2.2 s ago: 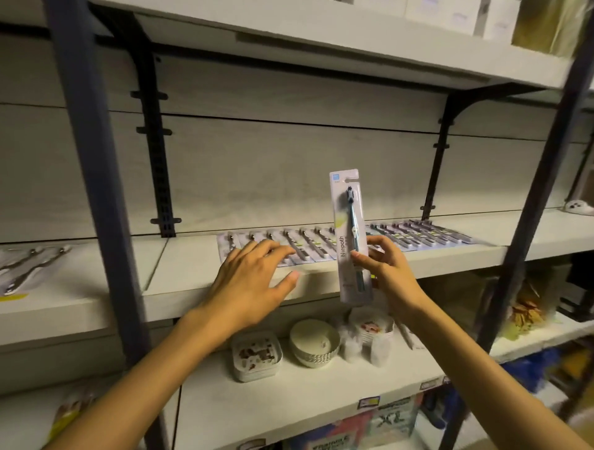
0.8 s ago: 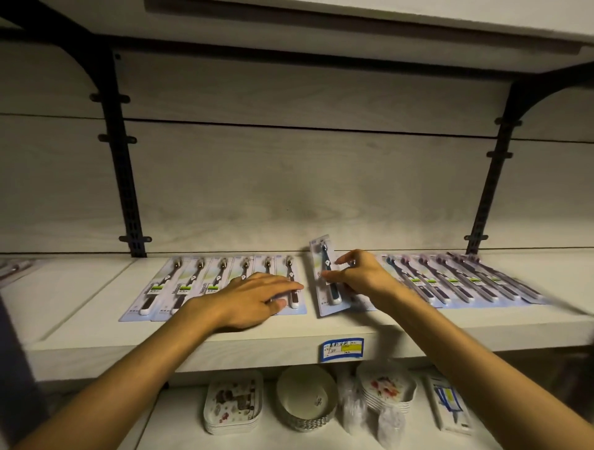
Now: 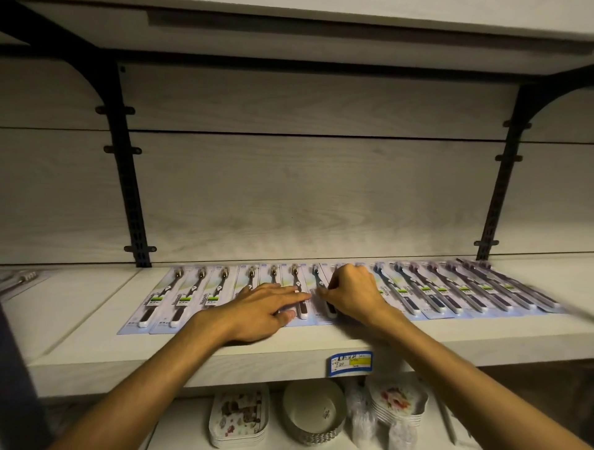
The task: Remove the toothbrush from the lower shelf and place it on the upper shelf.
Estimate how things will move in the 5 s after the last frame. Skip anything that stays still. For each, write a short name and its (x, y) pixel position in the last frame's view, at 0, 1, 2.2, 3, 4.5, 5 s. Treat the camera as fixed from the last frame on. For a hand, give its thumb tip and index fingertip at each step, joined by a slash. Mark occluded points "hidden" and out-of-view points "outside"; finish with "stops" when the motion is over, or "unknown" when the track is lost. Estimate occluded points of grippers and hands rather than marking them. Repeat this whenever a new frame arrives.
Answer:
dark teal toothbrush in lilac pack: (323, 289) (330, 302) hidden hidden hidden hidden
left hand: (295, 310)/(310, 289) (206, 349)/(209, 309) outside outside outside outside
right hand: (318, 286)/(331, 296) (232, 349)/(225, 322) outside outside outside outside

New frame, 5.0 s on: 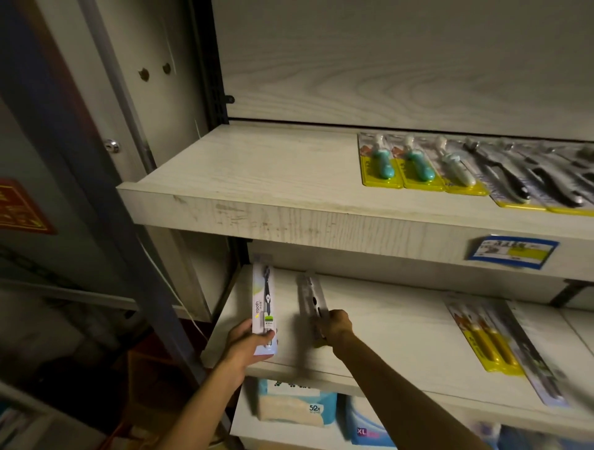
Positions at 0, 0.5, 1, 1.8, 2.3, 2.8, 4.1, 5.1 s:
blue toothbrush in lilac pack: (265, 304) (285, 331) (294, 350) (454, 263) outside outside outside outside
black-and-white toothbrush in Jing Pai pack: (316, 305) (335, 341) (373, 361) outside outside outside outside outside
left hand: (274, 338)/(271, 322) (292, 388)/(289, 361) (310, 447)/(300, 402) (486, 397)/(477, 345) outside outside outside outside
right hand: (314, 321)/(318, 323) (336, 379)/(339, 367) (380, 432)/(377, 403) outside outside outside outside outside

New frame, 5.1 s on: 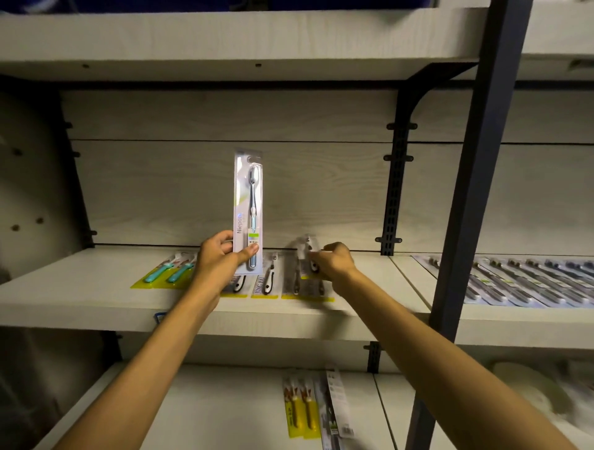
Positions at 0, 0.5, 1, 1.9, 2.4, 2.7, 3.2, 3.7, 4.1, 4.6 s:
blue toothbrush in lilac pack: (249, 212) (229, 221) (236, 223) (234, 232) (238, 235) (241, 242) (287, 257) (437, 300) outside outside
black-and-white toothbrush in Jing Pai pack: (310, 259) (292, 267) (290, 271) (285, 273) (287, 274) (287, 274) (287, 274) (287, 274) (287, 274) hidden
left hand: (256, 246)/(248, 235) (237, 257)/(230, 245) (241, 260)/(235, 247) (240, 266)/(234, 253) (245, 271)/(240, 260) (249, 277)/(243, 264) (288, 298)/(285, 281) (396, 336)/(395, 309) (564, 374)/(568, 341) outside
right hand: (306, 252)/(316, 255) (286, 249)/(292, 268) (287, 268)/(289, 274) (249, 291)/(281, 298) (256, 292)/(279, 288) (264, 276)/(281, 268) (287, 283)/(291, 284) (454, 335)/(452, 332) outside outside

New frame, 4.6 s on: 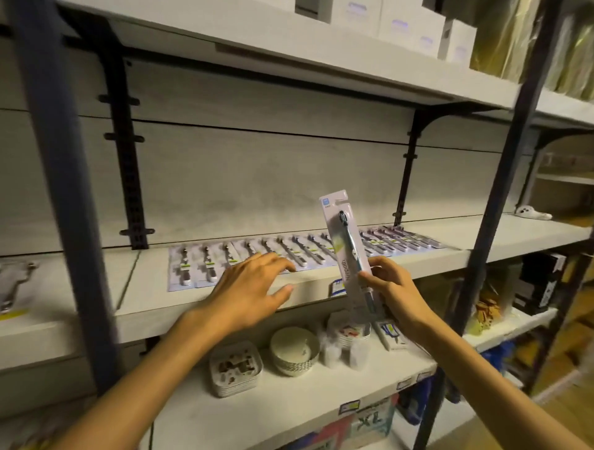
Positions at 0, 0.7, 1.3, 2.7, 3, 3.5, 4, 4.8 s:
blue toothbrush in lilac pack: (352, 257) (353, 227) (325, 234) (311, 247) (312, 248) (314, 250) (314, 250) hidden
left hand: (292, 283)/(294, 265) (299, 247)/(296, 238) (303, 258)/(300, 247) (285, 259)/(282, 244) (286, 249)/(280, 230) (260, 284)/(262, 257) (106, 388)/(120, 346) outside
right hand: (360, 271)/(357, 268) (357, 229)/(355, 232) (324, 232)/(327, 235) (293, 243)/(297, 246) (295, 246)/(288, 232) (285, 273)/(271, 265) (146, 371)/(140, 344) outside

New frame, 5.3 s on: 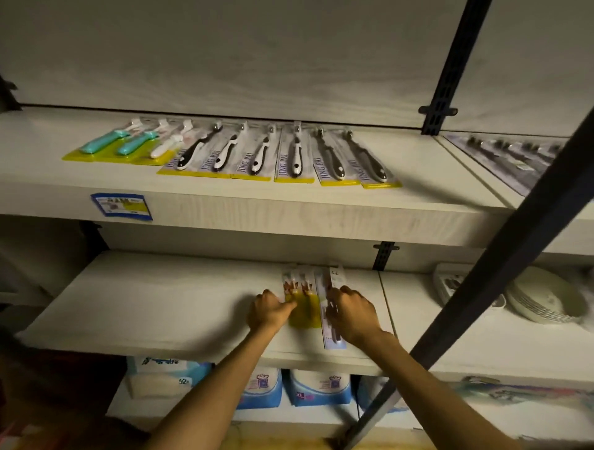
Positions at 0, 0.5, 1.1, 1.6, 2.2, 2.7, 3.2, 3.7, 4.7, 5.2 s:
yellow fox children's toothbrush pack: (291, 297) (285, 294) (239, 297) (224, 302) (147, 332) outside outside (49, 134) (40, 135) (36, 133)
yellow fox children's toothbrush pack: (310, 299) (310, 299) (305, 298) (275, 300) (207, 325) (77, 281) (81, 130) (76, 122) (86, 139) (79, 137)
left hand: (299, 299)/(282, 308) (294, 303)/(270, 298) (245, 311)/(241, 308) (233, 316)/(232, 310) (146, 361)/(149, 343) outside outside (49, 125)/(30, 118) (30, 139)/(56, 124) (26, 137)/(52, 121)
right hand: (327, 306)/(328, 295) (322, 308)/(324, 308) (305, 301)/(312, 304) (271, 313)/(277, 310) (210, 370)/(212, 353) (36, 349)/(60, 320) (34, 138)/(63, 131) (45, 120)/(60, 126) (72, 137)/(84, 129) (63, 135)/(76, 125)

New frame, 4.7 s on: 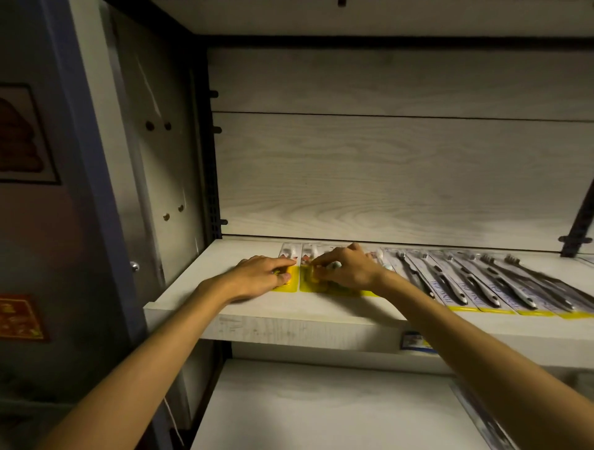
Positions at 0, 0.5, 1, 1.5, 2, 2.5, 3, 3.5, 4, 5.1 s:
yellow fox children's toothbrush pack: (288, 268) (289, 268) (300, 269) stops
yellow fox children's toothbrush pack: (311, 268) (310, 268) (323, 271) stops
dark purple toothbrush in lilac pack: (481, 418) (481, 418) (481, 418) (481, 418) (481, 418) (481, 418) (481, 418) (482, 429) (465, 430) outside
mint children's toothbrush in white and yellow pack: (498, 416) (498, 416) (498, 416) (498, 416) (498, 416) (498, 416) (498, 416) (493, 410) (508, 412) outside
left hand: (289, 274)/(296, 258) (290, 273)/(296, 257) (321, 269)/(325, 251) (449, 339)/(449, 323) (561, 437)/(557, 416) (514, 430)/(506, 417) (508, 442)/(499, 435) outside/(480, 448) outside outside
right hand: (315, 270)/(312, 261) (312, 270)/(308, 259) (342, 274)/(336, 265) (485, 333)/(470, 329) outside (569, 449)/(554, 422) (518, 428)/(521, 415) (499, 413)/(510, 425) (515, 426)/(521, 432) outside

